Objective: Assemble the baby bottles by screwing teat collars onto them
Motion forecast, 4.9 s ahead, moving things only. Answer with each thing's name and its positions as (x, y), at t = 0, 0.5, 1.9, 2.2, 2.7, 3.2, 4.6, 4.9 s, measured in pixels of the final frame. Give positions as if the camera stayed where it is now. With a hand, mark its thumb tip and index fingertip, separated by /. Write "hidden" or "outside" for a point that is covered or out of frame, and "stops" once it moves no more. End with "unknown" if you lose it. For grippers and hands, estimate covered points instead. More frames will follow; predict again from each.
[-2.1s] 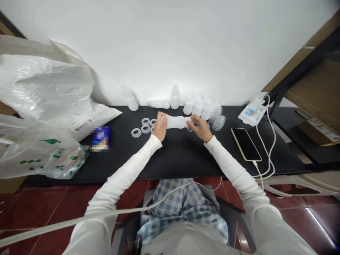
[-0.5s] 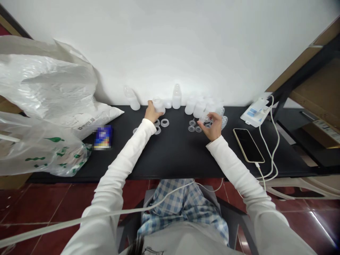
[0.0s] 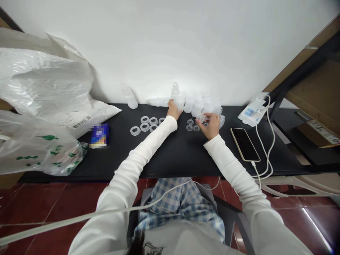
translucent baby bottle body: (161, 102) (161, 102) (159, 102) (161, 102) (183, 105) (178, 120) (172, 123) (172, 121)
white screw collar ring: (200, 120) (181, 121) (163, 132) (159, 131) stops
white screw collar ring: (152, 101) (152, 101) (152, 101) (153, 101) (182, 93) (192, 121) (186, 126) (187, 124)
clear bottle cap: (148, 101) (148, 101) (148, 101) (149, 101) (182, 87) (198, 122) (194, 127) (194, 127)
left hand: (182, 111)/(177, 102) (185, 121)/(182, 121) (168, 135)/(164, 132) (169, 134)/(162, 125) (169, 127)/(167, 118) (178, 124)/(171, 112) (162, 116)/(165, 118) (159, 115)/(163, 117)

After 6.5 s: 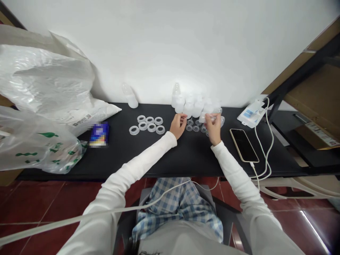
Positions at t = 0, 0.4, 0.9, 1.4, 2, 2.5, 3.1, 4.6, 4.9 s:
white screw collar ring: (203, 118) (185, 119) (180, 122) (183, 127) (182, 118) (179, 121) (178, 123) (170, 120) (173, 124)
clear bottle cap: (209, 118) (190, 118) (184, 123) (187, 128) (187, 117) (184, 122) (205, 120) (224, 117) (224, 117)
left hand: (187, 119)/(186, 117) (186, 120)/(180, 126) (180, 116)/(174, 123) (187, 120)/(180, 127) (183, 117)/(180, 121) (179, 117)/(175, 123) (178, 114)/(173, 123) (174, 118)/(171, 119) (172, 127)/(173, 122)
right hand: (206, 114)/(210, 117) (189, 112)/(192, 120) (180, 126)/(181, 121) (192, 132)/(185, 135) (187, 115)/(187, 114) (179, 127)/(179, 121) (205, 127)/(201, 124) (188, 123)/(187, 121) (185, 123)/(182, 119)

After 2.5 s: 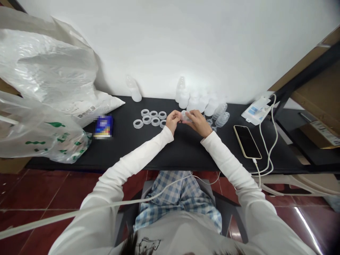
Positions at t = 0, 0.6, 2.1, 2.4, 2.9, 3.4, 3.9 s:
translucent baby bottle body: (180, 94) (180, 94) (180, 94) (180, 94) (180, 94) (177, 96) (173, 106)
white screw collar ring: (184, 116) (182, 118) (175, 115) (176, 120) hidden hidden hidden
white screw collar ring: (181, 84) (181, 84) (181, 84) (181, 84) (183, 90) (185, 97) (187, 103)
clear bottle cap: (189, 117) (210, 116) (229, 114) stops
left hand: (184, 112)/(180, 117) (182, 109)/(178, 118) (178, 113)/(175, 114) (176, 122)/(177, 117) (173, 121)/(172, 113) (168, 124)/(167, 117) (176, 114)/(168, 102)
right hand: (183, 122)/(183, 116) (210, 123)/(206, 120) (192, 119)/(191, 116) (189, 118)/(185, 115) (177, 90)/(178, 85) (173, 78)/(176, 77) (189, 91)/(191, 99)

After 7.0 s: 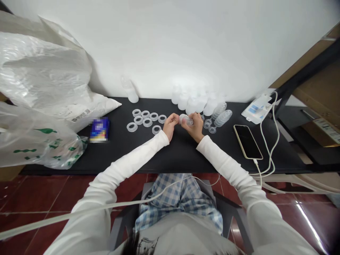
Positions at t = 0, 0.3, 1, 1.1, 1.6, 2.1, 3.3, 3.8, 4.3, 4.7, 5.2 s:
translucent baby bottle body: (132, 94) (132, 94) (132, 94) (132, 94) (132, 94) (132, 94) (133, 92) (139, 92) (197, 109) (188, 106) (157, 81)
white screw collar ring: (183, 120) (178, 121) (177, 112) (177, 113) (176, 120) (168, 121) (160, 124) stops
white screw collar ring: (128, 86) (128, 86) (128, 86) (128, 86) (128, 86) (128, 86) (129, 84) (136, 83) (164, 97) (201, 114) (201, 112)
clear bottle cap: (189, 121) (183, 121) (231, 111) stops
clear bottle cap: (125, 81) (125, 81) (125, 81) (125, 81) (125, 81) (125, 81) (126, 79) (134, 78) (165, 95) (207, 118) (207, 117)
clear silicone teat: hidden hidden (182, 112) (183, 113) (180, 120) (182, 121) stops
left hand: (181, 114)/(177, 122) (180, 112)/(174, 120) (177, 111)/(174, 116) (177, 112)/(174, 117) (177, 112)/(177, 114) (174, 120)/(170, 119) (143, 99)/(127, 91) (148, 93)/(139, 86) (192, 112)/(198, 104) (187, 93)/(183, 101) (155, 79)/(157, 83)
right hand: (181, 118)/(186, 120) (183, 125)/(180, 124) (224, 108)/(231, 108) (224, 108)/(235, 105) (177, 120)/(178, 119) (182, 123)/(180, 120) (188, 121)/(185, 121) (190, 120)/(186, 119) unknown

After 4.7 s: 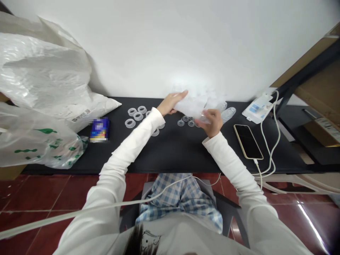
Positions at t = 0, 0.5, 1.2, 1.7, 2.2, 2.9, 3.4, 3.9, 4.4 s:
translucent baby bottle body: (187, 106) (156, 81) (169, 96) stops
white screw collar ring: (201, 114) (201, 112) (199, 116) (192, 120) (187, 121) (138, 130) (141, 134) stops
clear bottle cap: (206, 118) (206, 116) (206, 117) (197, 120) (194, 124) (243, 103) (234, 109) stops
left hand: (187, 93)/(183, 100) (154, 78)/(156, 83) (171, 106)/(164, 93) (192, 122)/(189, 124) (185, 121)/(182, 123) (137, 127)/(135, 131) (134, 128)/(133, 125) (168, 129)/(171, 125) (169, 126)/(170, 125)
right hand: (196, 115)/(197, 112) (197, 115)/(198, 111) (201, 113)/(202, 110) (198, 111)/(198, 120) (186, 123)/(191, 120) (240, 103)/(244, 94) (225, 107)/(238, 96) (177, 133)/(176, 133) (178, 131)/(176, 131)

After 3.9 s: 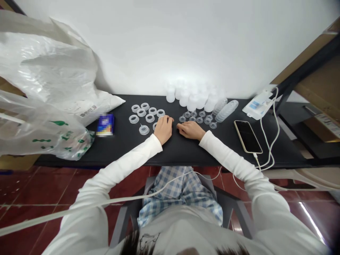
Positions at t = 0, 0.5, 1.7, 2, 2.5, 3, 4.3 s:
white screw collar ring: (144, 130) (144, 130) (162, 119) (180, 120) (181, 123) (175, 123) hidden
left hand: (170, 125)/(173, 122) (171, 123)/(172, 121) (162, 125)/(160, 116) (182, 125)/(183, 114) (182, 119)/(182, 121) (177, 123)/(175, 121) (173, 120)/(173, 114)
right hand: (179, 129)/(178, 129) (179, 127)/(177, 127) (180, 123)/(178, 117) (183, 119)/(185, 118) (184, 125)/(181, 125) (190, 126)/(188, 122) (185, 125)/(184, 125)

